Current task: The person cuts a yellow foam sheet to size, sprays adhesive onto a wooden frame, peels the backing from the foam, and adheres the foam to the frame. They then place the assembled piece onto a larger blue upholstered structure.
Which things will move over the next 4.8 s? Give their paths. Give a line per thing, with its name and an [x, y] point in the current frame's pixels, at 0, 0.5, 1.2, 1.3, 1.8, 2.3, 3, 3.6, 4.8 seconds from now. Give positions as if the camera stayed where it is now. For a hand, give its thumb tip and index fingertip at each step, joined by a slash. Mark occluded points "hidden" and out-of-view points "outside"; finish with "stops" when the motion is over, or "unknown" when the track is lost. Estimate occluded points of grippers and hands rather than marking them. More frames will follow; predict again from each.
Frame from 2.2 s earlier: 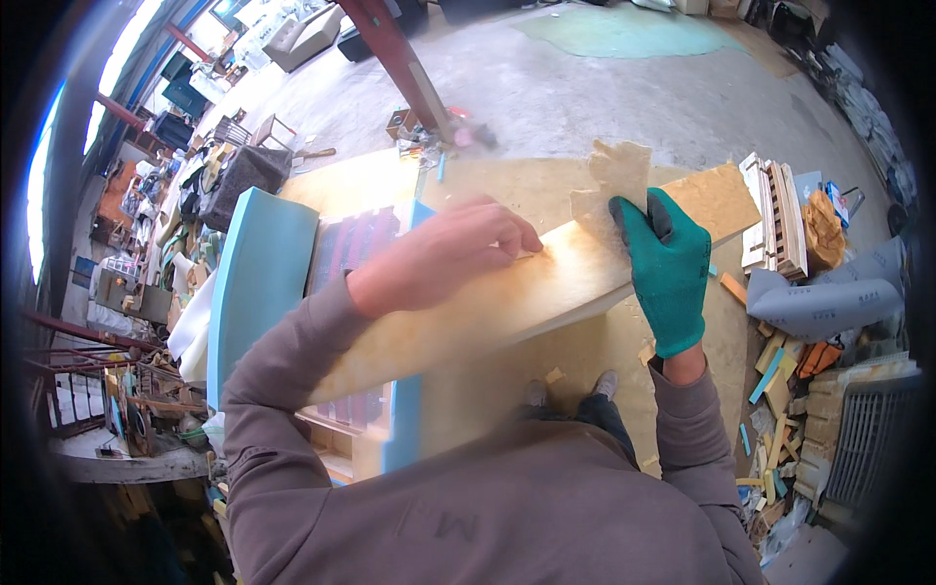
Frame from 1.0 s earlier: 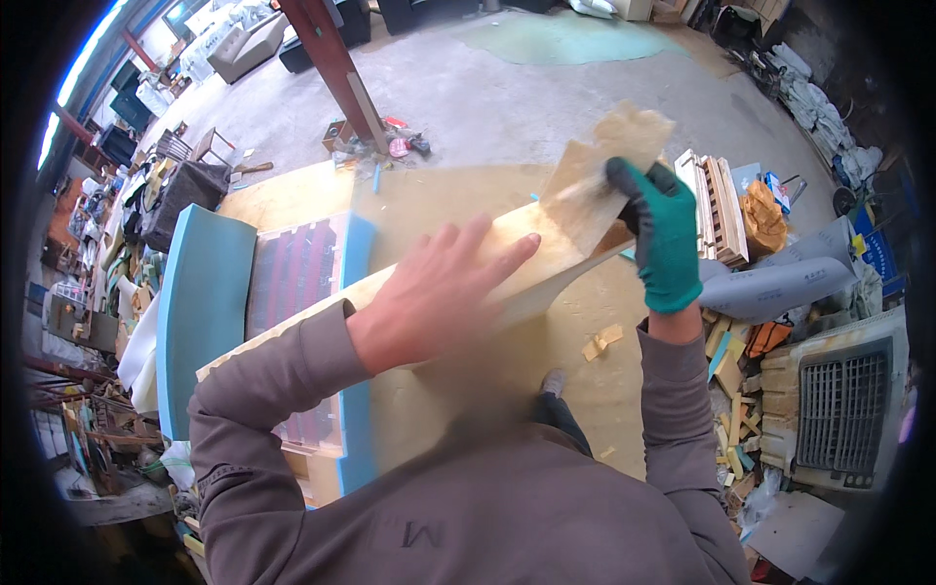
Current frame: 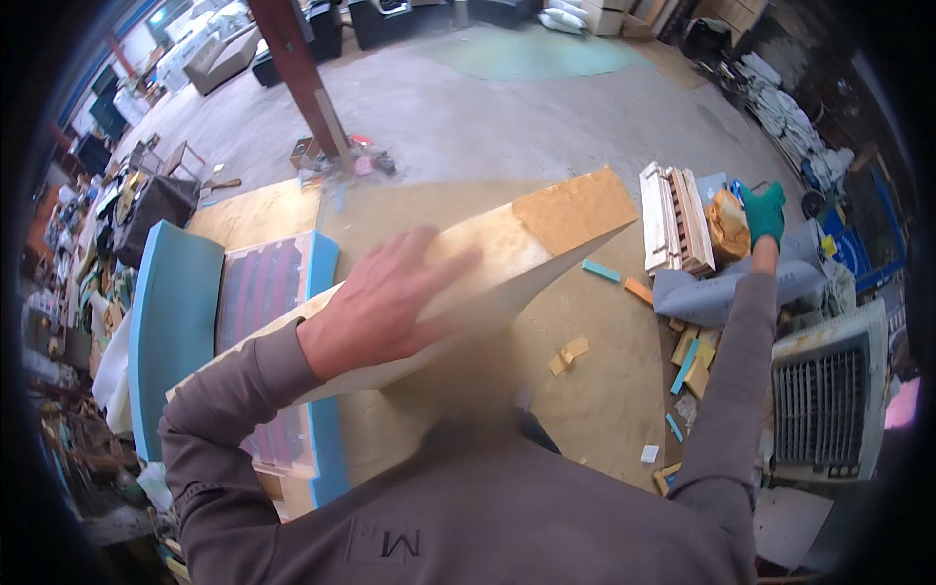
large pale foam sheet with yellow edge: [439, 314] [430, 328] [416, 328] [415, 326] [442, 312] [464, 309] [466, 318] [462, 322] [471, 318]
orange-brown backing piece: [575, 209] [606, 208] [535, 214] [543, 212] [607, 200] [603, 216] [600, 211] [597, 222] [607, 215]
left hand: [448, 323]/[478, 255] [486, 307]/[492, 253] [482, 295]/[514, 241] [482, 296]/[515, 241] [477, 310]/[513, 241] [477, 315]/[507, 247] [539, 289]/[575, 244] [528, 301]/[586, 239] [528, 311]/[580, 250]
right hand: [734, 182]/[766, 180] [543, 246]/[539, 214] [550, 210]/[547, 199] [555, 208]/[552, 194] [636, 175]/[630, 169] [737, 213]/[736, 211] [599, 257]/[597, 242] [604, 244]/[609, 222] [616, 213]/[615, 199]

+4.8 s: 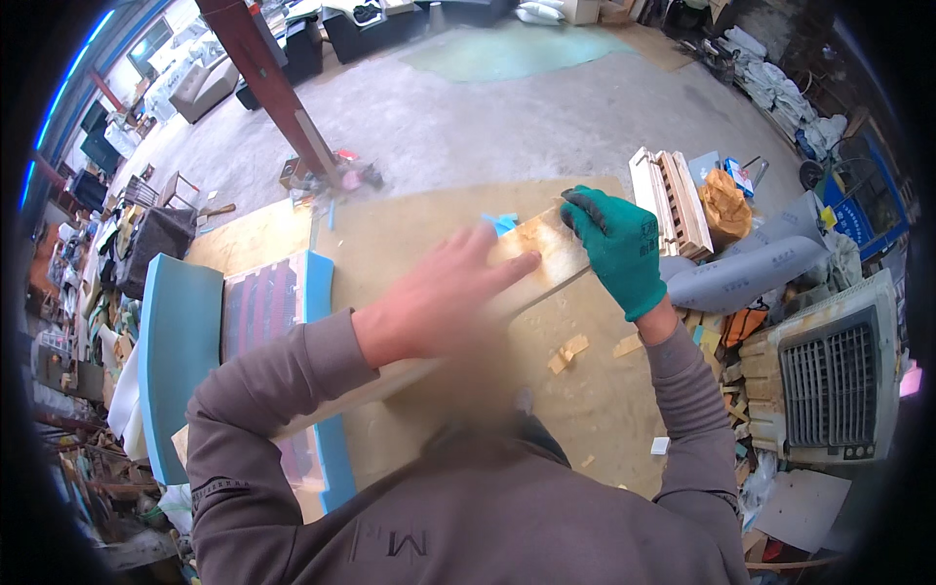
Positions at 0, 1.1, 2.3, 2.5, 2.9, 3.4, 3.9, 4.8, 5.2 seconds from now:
large pale foam sheet with yellow edge: [424, 336] [419, 324] [409, 286] [361, 261] [321, 263] [423, 224] [477, 253] [539, 190] [486, 116]
left hand: [483, 325]/[532, 257] [501, 223]/[500, 215] [333, 280]/[304, 202] [227, 203]/[190, 154] [107, 195]/[78, 183] [390, 90]/[352, 60] [492, 90]/[451, 59] [521, 319]/[531, 325] [468, 299]/[502, 303]
right hand: [575, 212]/[573, 197] [561, 241]/[565, 209] [574, 306]/[559, 316] [554, 325]/[543, 336] [517, 310]/[508, 314] [452, 334]/[454, 263] [512, 239]/[534, 182] [588, 98]/[595, 76] [526, 10]/[520, 6]

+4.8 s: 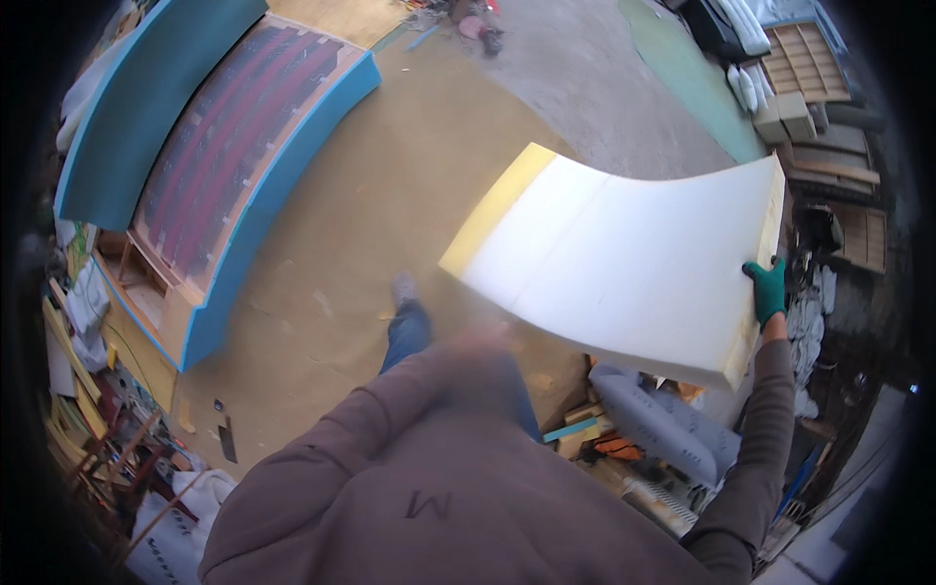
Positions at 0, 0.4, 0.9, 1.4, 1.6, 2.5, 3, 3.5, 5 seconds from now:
large pale foam sheet with yellow edge: [636, 263] [692, 184] [662, 90] [483, 7] outside [183, 101] [218, 127] [188, 171] [172, 210]
left hand: [506, 331]/[506, 337] [480, 268]/[499, 287] [511, 220]/[493, 198] [396, 250]/[368, 238] [336, 250]/[308, 240] [214, 202]/[222, 217] [231, 188]/[242, 197] [253, 160]/[255, 178] [233, 147]/[240, 158]
right hand: [747, 261]/[767, 251] [831, 209]/[826, 187] [702, 233]/[701, 220] [651, 118]/[648, 103] outside outside outside [192, 169]/[181, 177] [201, 286]/[184, 298]

